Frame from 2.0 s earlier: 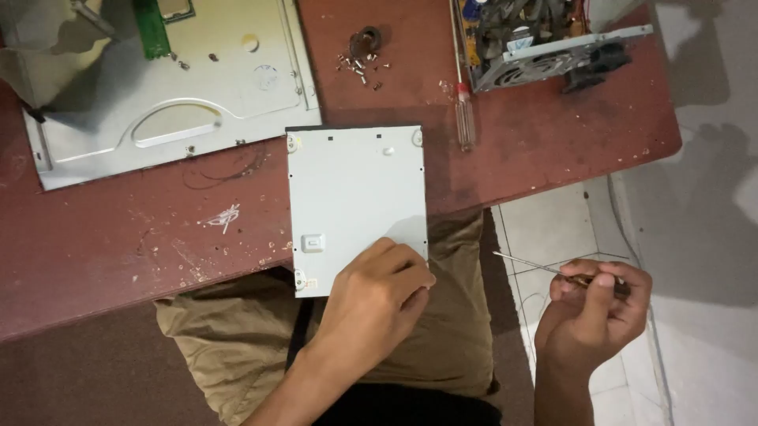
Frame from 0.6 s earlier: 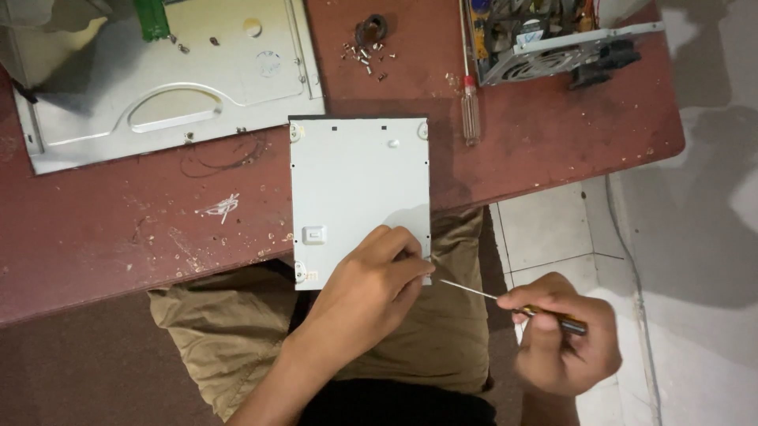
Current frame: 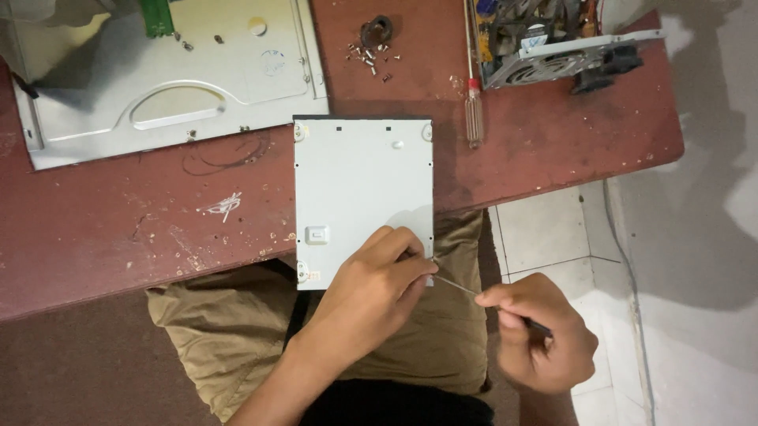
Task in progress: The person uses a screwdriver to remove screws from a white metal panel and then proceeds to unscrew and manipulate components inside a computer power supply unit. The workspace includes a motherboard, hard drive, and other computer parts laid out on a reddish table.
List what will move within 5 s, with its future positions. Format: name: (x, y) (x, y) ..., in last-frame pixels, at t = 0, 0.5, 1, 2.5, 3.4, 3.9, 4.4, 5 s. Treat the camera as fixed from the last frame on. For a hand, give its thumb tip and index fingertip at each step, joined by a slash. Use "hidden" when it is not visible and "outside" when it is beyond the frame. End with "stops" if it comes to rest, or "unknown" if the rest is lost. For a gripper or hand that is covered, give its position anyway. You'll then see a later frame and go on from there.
white metal optical drive: (364, 202) (363, 203) (363, 205) (369, 200) (389, 166) (385, 174) (394, 165) (394, 166)
small dark-handled screwdriver: (495, 304) (459, 277) (470, 267) (453, 268) (451, 259) (451, 253) (445, 251) hidden
left hand: (425, 274)/(434, 271) (430, 278)/(442, 270) (436, 286)/(451, 266) (444, 312)/(445, 272) (454, 289)/(446, 246) (445, 262)/(448, 260) (427, 284)/(474, 202) (434, 265)/(468, 211)
right hand: (508, 305)/(506, 298) (434, 278)/(452, 250) (434, 267)/(519, 284) (441, 283)/(494, 291) (475, 283)/(501, 290) (462, 281)/(449, 229) (513, 256)/(488, 261) (456, 287)/(481, 282)

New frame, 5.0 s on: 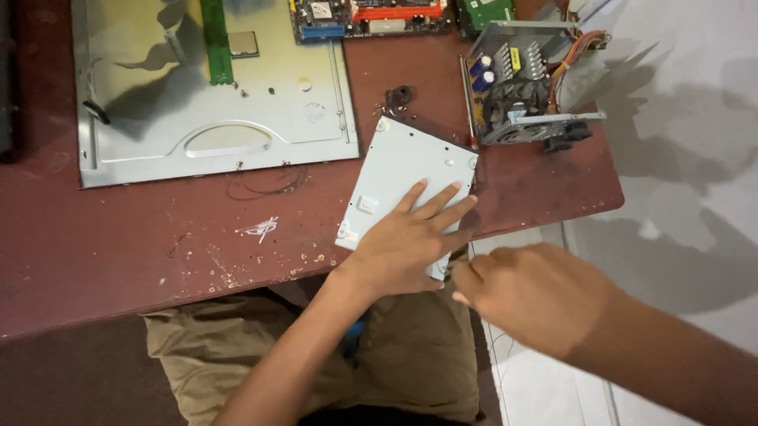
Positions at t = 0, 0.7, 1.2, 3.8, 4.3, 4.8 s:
white metal optical drive: (407, 196) (409, 196) (409, 197) hidden outside hidden
small dark-handled screwdriver: hidden hidden hidden (539, 184) (408, 35) (408, 35)
left hand: (441, 282)/(469, 234) (435, 282)/(455, 253) (436, 285)/(463, 243) unknown
right hand: (466, 294)/(487, 289) (509, 276)/(503, 300) (473, 241)/(494, 265) (555, 183)/(563, 167) (450, 112)/(444, 98) (477, 133)/(476, 118)

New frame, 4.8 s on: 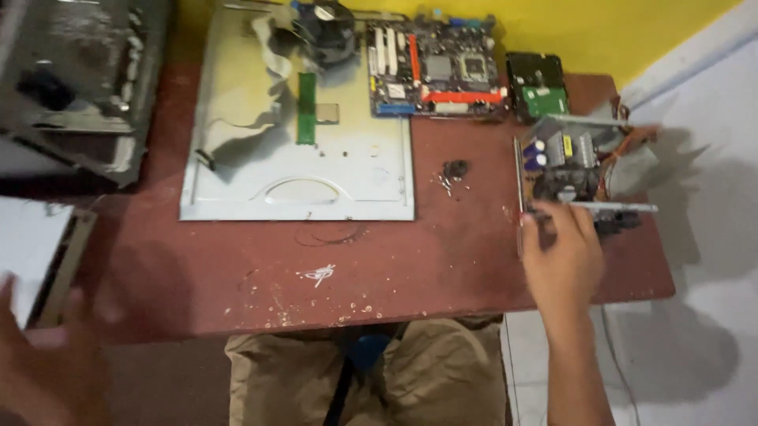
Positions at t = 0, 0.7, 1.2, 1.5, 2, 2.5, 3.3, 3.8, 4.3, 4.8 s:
long red-handled screwdriver: (521, 204) (523, 312) (547, 338) (555, 333) (548, 339) (544, 336) (542, 337) (537, 334) (544, 349) (541, 351)
small screw: hidden hidden hidden hidden hidden hidden (544, 257) (542, 254) (540, 267) (545, 273)
right hand: (533, 218)/(533, 204) (532, 351)/(524, 360) (567, 390)/(537, 401) (565, 382)/(543, 399) (566, 388)/(540, 401) (561, 385)/(535, 392) (565, 390)/(538, 396) (561, 389)/(543, 394) (573, 401)/(551, 406) (562, 395)/(528, 394)

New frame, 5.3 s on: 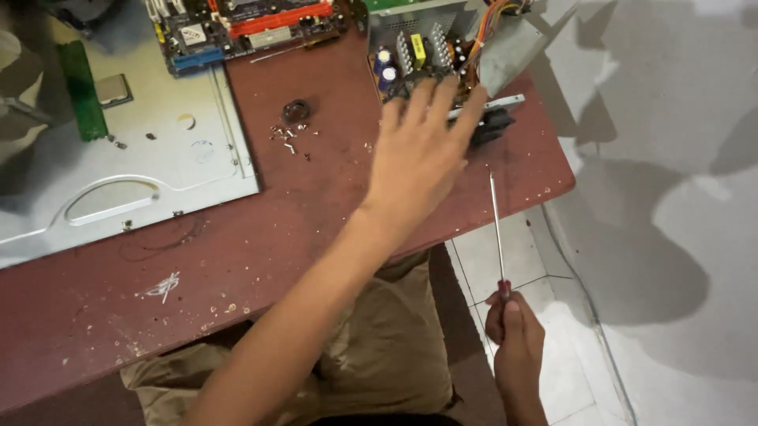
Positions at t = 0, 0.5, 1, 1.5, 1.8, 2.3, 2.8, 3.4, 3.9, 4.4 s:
long red-handled screwdriver: (500, 254) (507, 240) (508, 237) (508, 239) (504, 239) (508, 241) (506, 240) (505, 240) (514, 237) (558, 131)
grey metal power supply cover: (512, 45) (512, 45) (512, 45) (512, 45) (512, 45) (512, 45) (514, 46) (517, 44) (512, 54) (507, 60)
small screw: (490, 167) (496, 164) (496, 161) (494, 164) (488, 165) (493, 166) (491, 166) (486, 161) (511, 158) (613, 30)
left hand: (455, 148)/(475, 89) (459, 116)/(495, 96) (471, 122)/(514, 83) (475, 126)/(509, 94) (473, 134)/(513, 85) (474, 117)/(493, 104) (475, 132)/(504, 105) (476, 127)/(492, 125) (445, 135)/(507, 101) (464, 122)/(472, 105)
right hand: (512, 301)/(484, 312) (520, 286)/(495, 294) (521, 284)/(496, 291) (521, 284)/(497, 292) (518, 284)/(494, 290) (522, 285)/(498, 292) (521, 284)/(498, 291) (518, 286)/(495, 292) (519, 285)/(497, 286) (486, 178)/(503, 183)

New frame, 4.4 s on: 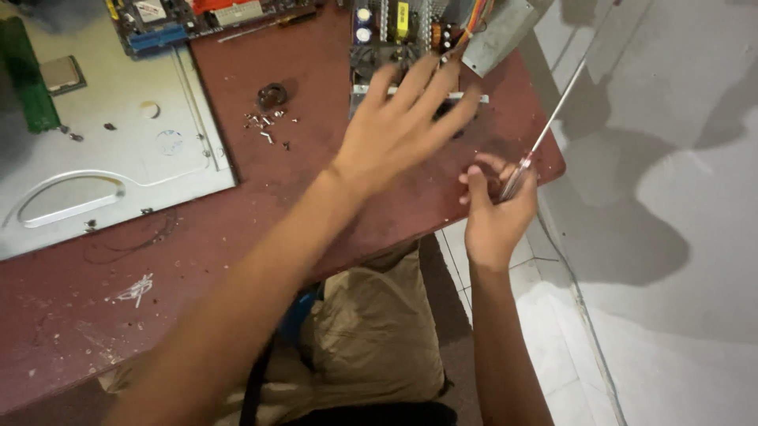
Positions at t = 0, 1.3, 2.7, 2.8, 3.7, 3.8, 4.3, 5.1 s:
long red-handled screwdriver: (554, 116) (523, 71) (486, 243) (464, 245) (448, 209) (446, 209) (448, 207) (436, 239)
open power supply unit: (410, 52) (409, 57) (413, 62) (411, 62) (409, 59) (409, 59) (409, 57) (404, 83)
small screw: (616, 4) hidden (498, 166) (466, 169) hidden hidden hidden hidden
left hand: (454, 108)/(463, 90) (428, 134)/(433, 124) (418, 75)/(442, 73) (415, 75)/(440, 71) (410, 79)/(433, 81) (410, 78)/(435, 80) (407, 79)/(433, 83) (404, 128)/(431, 122)
right hand: (477, 167)/(496, 172) (462, 135)/(492, 127) (467, 288)/(460, 299) (454, 291)/(449, 303) (443, 256)/(441, 280) (441, 255)/(439, 280) (443, 250)/(440, 275) (435, 282)/(415, 282)

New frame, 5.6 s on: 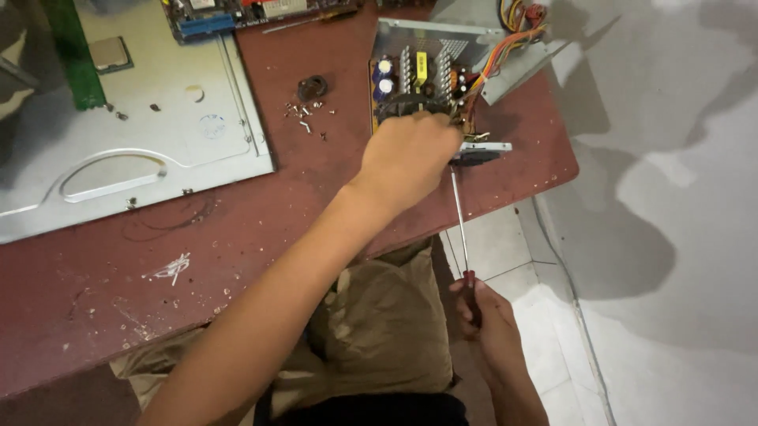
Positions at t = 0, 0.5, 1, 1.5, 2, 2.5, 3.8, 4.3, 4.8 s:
open power supply unit: (431, 95) (418, 101) (416, 100) (414, 104) (413, 107) stops
left hand: (420, 157)/(437, 154) (417, 162)/(429, 165) (426, 169)/(443, 159) (433, 166)/(451, 159) (432, 172)/(450, 157) (431, 173)/(452, 164) (431, 170)/(450, 168) stops
right hand: (479, 282)/(450, 290) (485, 281)/(457, 292) (474, 274)/(455, 290) (476, 277)/(474, 282) (460, 286)/(462, 288) (461, 289)/(455, 294) (452, 298)/(462, 297) (450, 298)/(455, 293) (462, 291)/(456, 285)

